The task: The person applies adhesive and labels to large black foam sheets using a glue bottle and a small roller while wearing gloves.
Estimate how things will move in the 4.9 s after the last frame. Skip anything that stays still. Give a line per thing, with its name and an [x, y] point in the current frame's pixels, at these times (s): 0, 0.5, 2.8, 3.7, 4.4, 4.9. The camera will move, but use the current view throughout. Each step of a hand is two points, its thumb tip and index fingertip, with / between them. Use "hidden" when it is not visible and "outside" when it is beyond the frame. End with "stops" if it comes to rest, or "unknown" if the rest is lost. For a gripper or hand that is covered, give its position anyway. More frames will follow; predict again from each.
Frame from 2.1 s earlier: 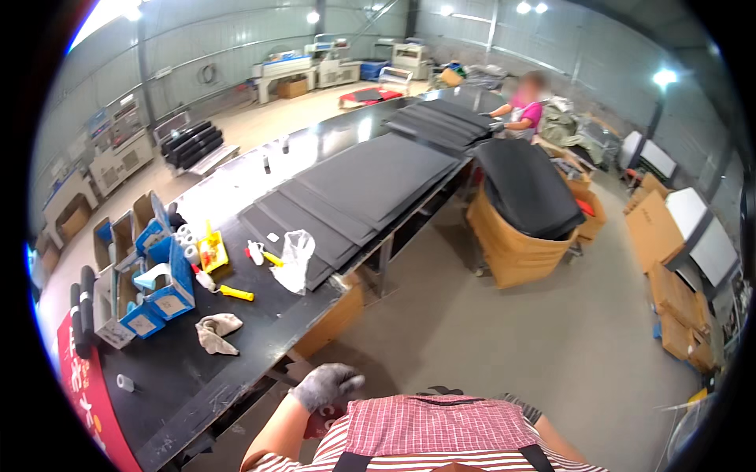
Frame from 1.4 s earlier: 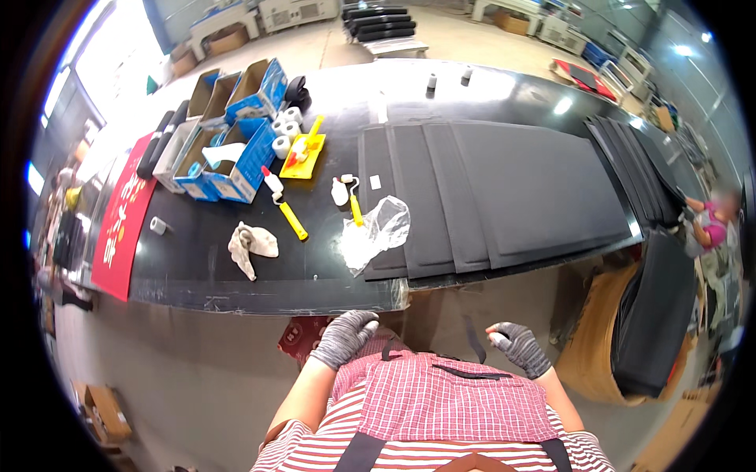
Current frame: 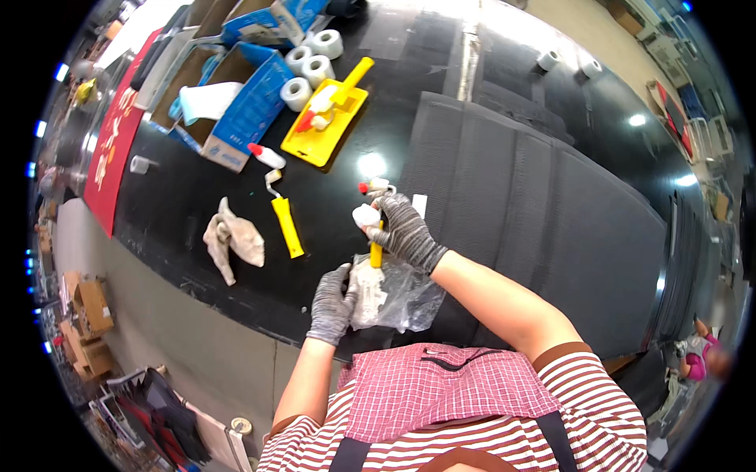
white glue bottle without cap: [366, 216] [512, 243] [489, 218] [487, 226] [486, 230] [488, 235]
clear plastic bag of labels: [393, 294] [419, 289] [386, 284] stops
left hand: [353, 288]/[345, 267] [413, 287]/[419, 267] [406, 304]/[413, 295] [407, 305]/[414, 295] unknown
right hand: [370, 231]/[374, 206] [514, 247]/[507, 234] [479, 220]/[491, 213] [478, 230]/[490, 221] [477, 236]/[489, 225] [477, 241]/[491, 230]

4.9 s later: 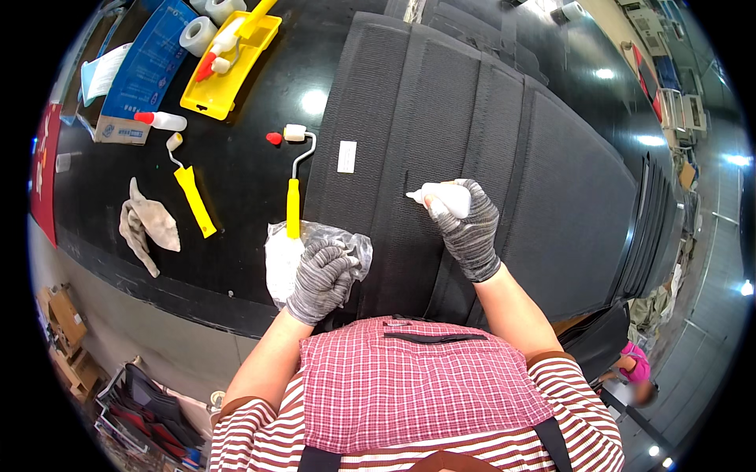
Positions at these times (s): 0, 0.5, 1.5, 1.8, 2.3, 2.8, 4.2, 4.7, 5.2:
white glue bottle without cap: [444, 197] [446, 198] [451, 177] [455, 180] [454, 181] [449, 186] [420, 247] stops
left hand: [348, 273]/[354, 262] [348, 271]/[352, 263] [348, 274]/[353, 262] [348, 274]/[352, 262] [347, 274]/[352, 263] [347, 274]/[353, 263] [307, 270]/[303, 261] stops
right hand: [429, 199]/[447, 185] [433, 199]/[450, 186] [439, 174]/[455, 164] [441, 179]/[457, 168] [439, 184]/[455, 173] [433, 188]/[450, 174] [345, 299]/[331, 288] [307, 267]/[310, 257] [297, 256]/[300, 248]

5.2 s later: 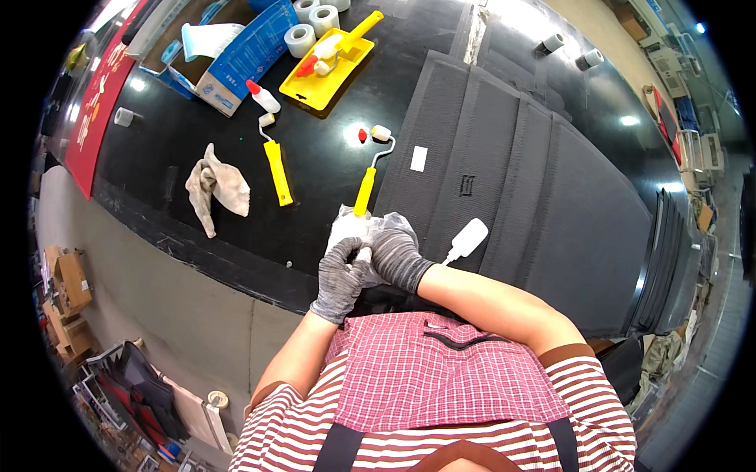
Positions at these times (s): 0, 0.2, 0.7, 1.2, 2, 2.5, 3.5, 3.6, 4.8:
clear plastic bag of labels: [367, 238] [369, 240] [377, 247] [387, 250] [386, 245] [378, 233] stops
small yellow-handled roller: [367, 182] [367, 182] [367, 182] [367, 182] [367, 182] [367, 182] [367, 182] [367, 182] [454, 219]
small white label: hidden hidden [384, 247] [419, 240] [475, 193] [465, 193] [462, 191] [463, 190] [467, 185]
left hand: [366, 253]/[363, 246] [360, 252]/[357, 244] [367, 253]/[363, 243] [393, 257]/[384, 231] [443, 214]/[447, 203] [444, 221]/[452, 209] [444, 221]/[454, 203] [445, 221]/[454, 204] [453, 224]/[451, 221]
right hand: [358, 242]/[360, 237] [364, 248]/[368, 246] [388, 246]/[385, 244] [428, 238]/[425, 241] [486, 196]/[482, 199] [469, 190]/[473, 189] [465, 185]/[469, 183] [470, 178]/[474, 170] [448, 247]/[457, 212]

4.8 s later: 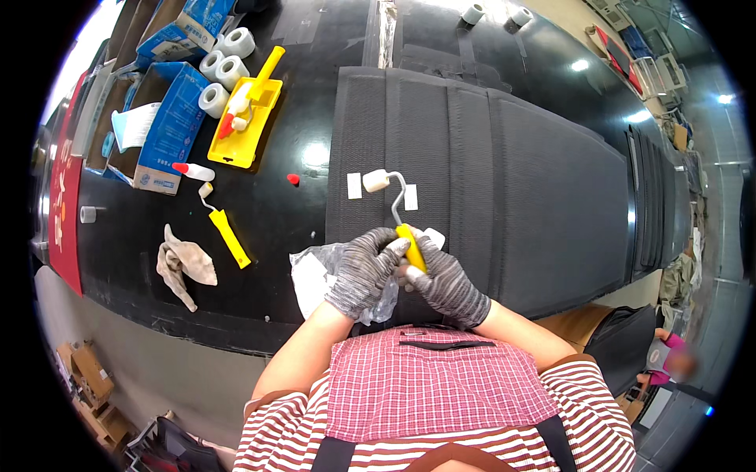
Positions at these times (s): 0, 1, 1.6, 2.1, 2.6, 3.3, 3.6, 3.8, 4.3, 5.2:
white glue bottle without cap: [433, 238] [433, 238] [433, 238] [433, 238] [425, 251] [512, 243] [522, 217] [516, 211] stops
clear plastic bag of labels: [331, 282] [331, 282] [331, 282] [331, 282] [341, 270] [340, 269] [340, 277] stops
small yellow-handled roller: [405, 236] [433, 232] [435, 244] [441, 245] [388, 248] stops
left hand: [403, 244]/[402, 239] [390, 275]/[401, 256] [390, 275]/[401, 256] [390, 273]/[400, 256] [337, 288]/[341, 275] [316, 296]/[311, 282] [262, 267]/[251, 252] stops
right hand: [404, 268]/[406, 229] [433, 243]/[440, 211] [437, 258]/[441, 228] [439, 263]/[445, 229] [423, 249]/[432, 216] [503, 235]/[501, 223] [512, 210]/[504, 206] [505, 207]/[500, 207] [492, 212]/[494, 211] [494, 214]/[498, 212]

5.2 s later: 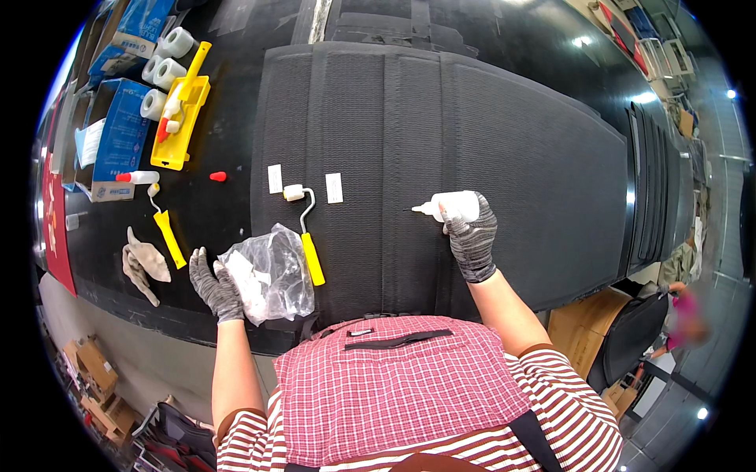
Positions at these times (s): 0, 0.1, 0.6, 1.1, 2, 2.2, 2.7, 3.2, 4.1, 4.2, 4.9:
white glue bottle without cap: [454, 206] [457, 206] [461, 189] [457, 192] [443, 188] [443, 182] [452, 177] [450, 182] [451, 183] [450, 186] [423, 235]
right hand: [442, 204]/[449, 201] [446, 203]/[452, 200] [451, 185]/[458, 181] [444, 189]/[451, 187] [429, 189]/[437, 183] [429, 181]/[438, 177] [437, 174]/[447, 169] [437, 180]/[445, 176] [437, 182]/[445, 178] [435, 187]/[444, 182] [421, 226]/[428, 219]

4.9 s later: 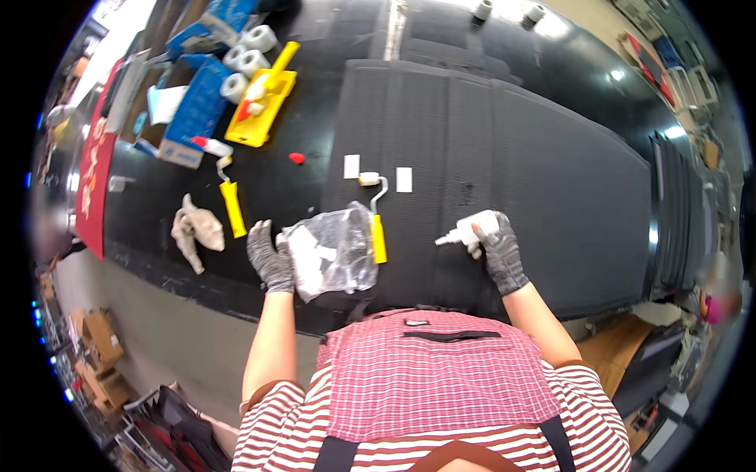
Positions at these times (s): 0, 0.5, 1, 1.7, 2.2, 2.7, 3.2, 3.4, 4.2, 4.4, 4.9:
white glue bottle without cap: [474, 229] [458, 244] stops
clear plastic bag of labels: [330, 250] [351, 257] [350, 255] [343, 253] [343, 253] [343, 253] [343, 253] [343, 253] [358, 268] [348, 270] [362, 260]
small yellow-handled roller: [377, 227] [377, 227] [377, 227] [377, 227] [377, 227] [377, 227] [377, 227] [377, 227] [377, 227] [378, 228] [474, 219]
small white label: hidden hidden hidden [445, 230] [466, 206] [463, 202] [462, 202] [462, 200] stops
left hand: [277, 238]/[265, 224] [309, 254]/[304, 244] [318, 254]/[312, 242] [445, 241]/[438, 240] [441, 222]/[443, 215] [445, 229]/[455, 215] [444, 228]/[456, 211] [445, 227]/[456, 211] [364, 235]/[360, 219] [338, 235]/[338, 227] [366, 232]/[363, 228]
right hand: [472, 222]/[477, 219] [414, 245]/[414, 231] [362, 257]/[362, 249] [457, 229]/[453, 226] [473, 200]/[472, 196] [470, 196]/[468, 193] [468, 194]/[467, 191] [470, 192]/[468, 183] [395, 213]/[402, 211] [370, 237]/[392, 233] [468, 240]/[478, 210]

